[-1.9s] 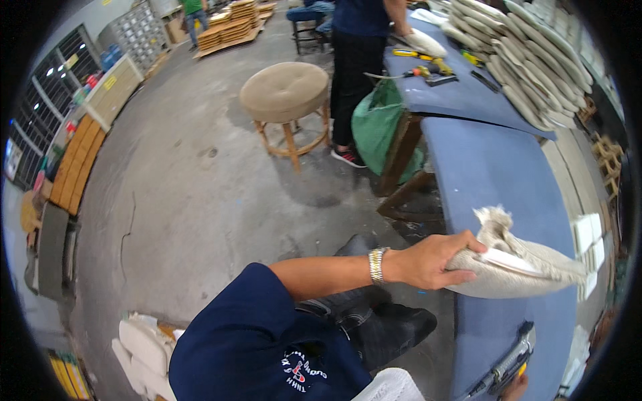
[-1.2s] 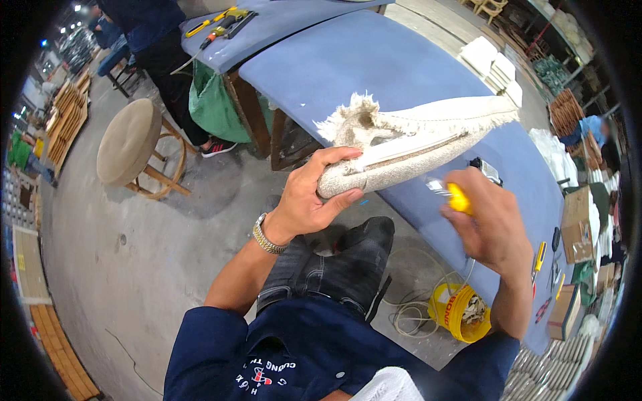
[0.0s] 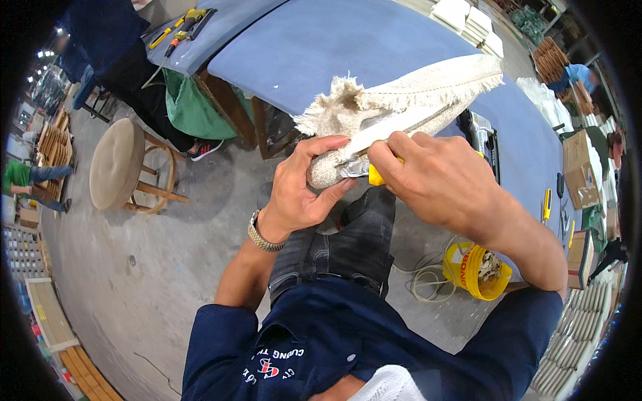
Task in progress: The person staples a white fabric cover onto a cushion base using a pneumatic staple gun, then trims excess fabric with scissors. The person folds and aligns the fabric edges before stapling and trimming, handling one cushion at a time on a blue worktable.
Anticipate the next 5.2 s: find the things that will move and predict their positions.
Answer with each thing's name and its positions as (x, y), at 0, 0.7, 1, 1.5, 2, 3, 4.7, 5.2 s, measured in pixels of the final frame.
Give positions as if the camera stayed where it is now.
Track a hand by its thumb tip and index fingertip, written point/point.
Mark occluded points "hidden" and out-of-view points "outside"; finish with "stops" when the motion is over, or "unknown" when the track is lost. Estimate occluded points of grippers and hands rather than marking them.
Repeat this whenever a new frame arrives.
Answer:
cream fabric cushion with frayed edge: (399, 110) (397, 110) (398, 110) (425, 99) (417, 122) (393, 108) (399, 108) (431, 118)
yellow utility knife: (375, 173) (381, 164) (401, 159) (535, 188) (528, 195) stops
left hand: (352, 182)/(339, 140) (347, 180)/(330, 143) (343, 186)/(326, 148) (356, 114)/(332, 45) (354, 154)/(317, 95) (314, 119)/(324, 89) (290, 103)/(288, 92) (305, 87)/(285, 89)
right hand: (394, 178)/(393, 160) (402, 166)/(398, 149) (413, 165)/(413, 146) (530, 185)/(536, 183) (512, 113)/(506, 106) (508, 122)/(509, 118) (314, 98)/(302, 88) (305, 86)/(313, 81)

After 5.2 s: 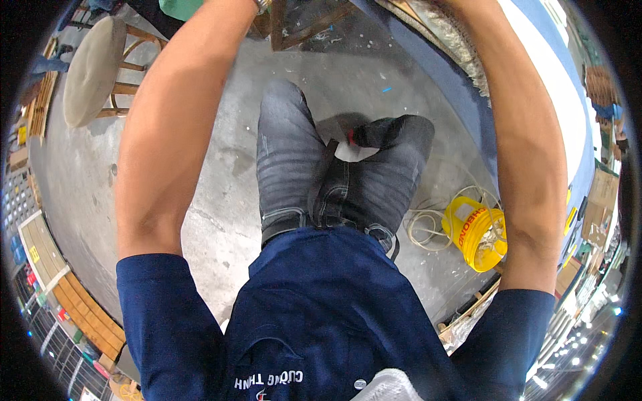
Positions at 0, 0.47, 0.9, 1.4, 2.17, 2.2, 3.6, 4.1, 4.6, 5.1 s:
cream fabric cushion with frayed edge: (542, 85) (490, 60) (479, 44) (492, 3) (607, 111) (607, 116) (595, 97) (493, 6) hidden hidden

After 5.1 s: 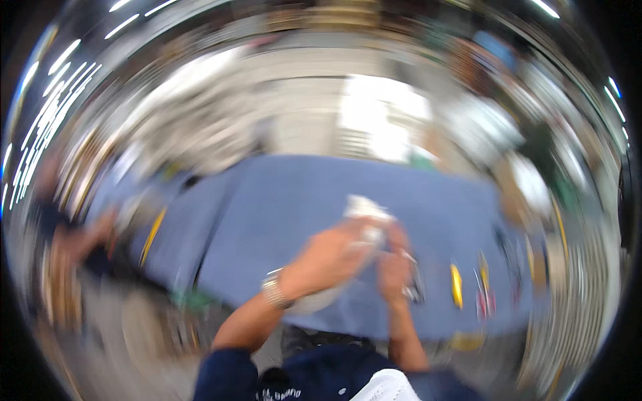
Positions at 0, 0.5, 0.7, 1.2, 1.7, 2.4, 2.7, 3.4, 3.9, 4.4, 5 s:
cream fabric cushion with frayed edge: (346, 256) (304, 234) (288, 265) (337, 266) (307, 246) (241, 300) (220, 327) outside (278, 399) outside outside
left hand: (363, 251)/(372, 221) (263, 196)/(265, 183) (235, 241)/(242, 234) (257, 290)/(265, 298) (232, 323)/(245, 317) (186, 393)/(199, 382) outside outside outside unknown
right hand: (376, 252)/(383, 230) (359, 282)/(365, 281) (345, 287)/(338, 287) (354, 258)/(351, 260) (305, 228)/(307, 220) (216, 252)/(216, 245) (176, 305)/(177, 298) (196, 398)/outside (196, 397)/(198, 397) outside outside

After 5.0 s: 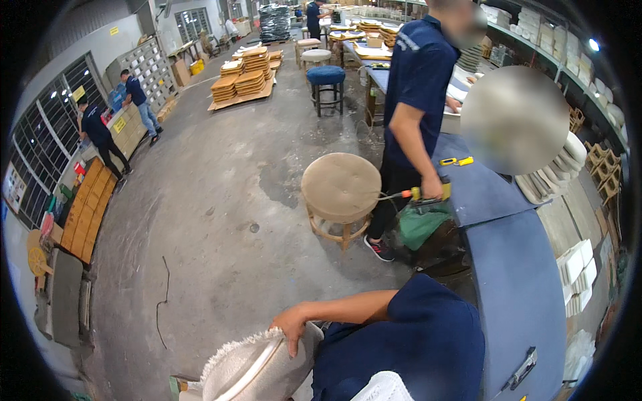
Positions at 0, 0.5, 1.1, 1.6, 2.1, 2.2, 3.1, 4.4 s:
cream fabric cushion with frayed edge: (261, 369) (236, 309) outside outside stops
right hand: (298, 357)/(273, 346) (237, 313)/(239, 304) outside outside (268, 358)/(271, 355) (271, 356)/(274, 353) (320, 332)/(319, 335) (268, 364)/(267, 363)

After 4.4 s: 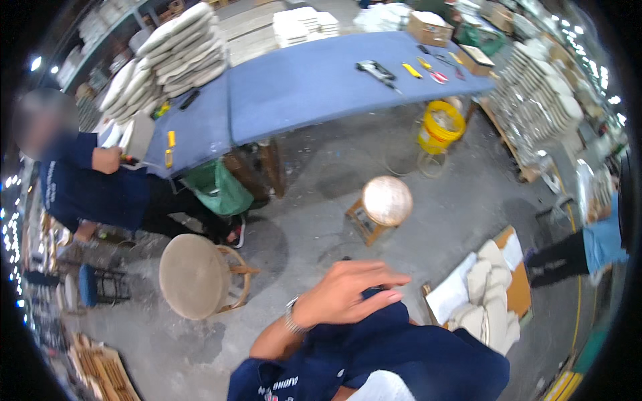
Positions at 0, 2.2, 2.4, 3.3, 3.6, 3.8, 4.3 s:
silver pneumatic staple gun: (377, 72) (377, 72) (377, 72) (377, 72) (377, 72) (377, 72) (390, 79)
beige cushion with loose fabric cover: hidden hidden (290, 20) (308, 29) (298, 35) (291, 37) (283, 43)
right hand: (395, 315)/(395, 316) outside outside outside unknown

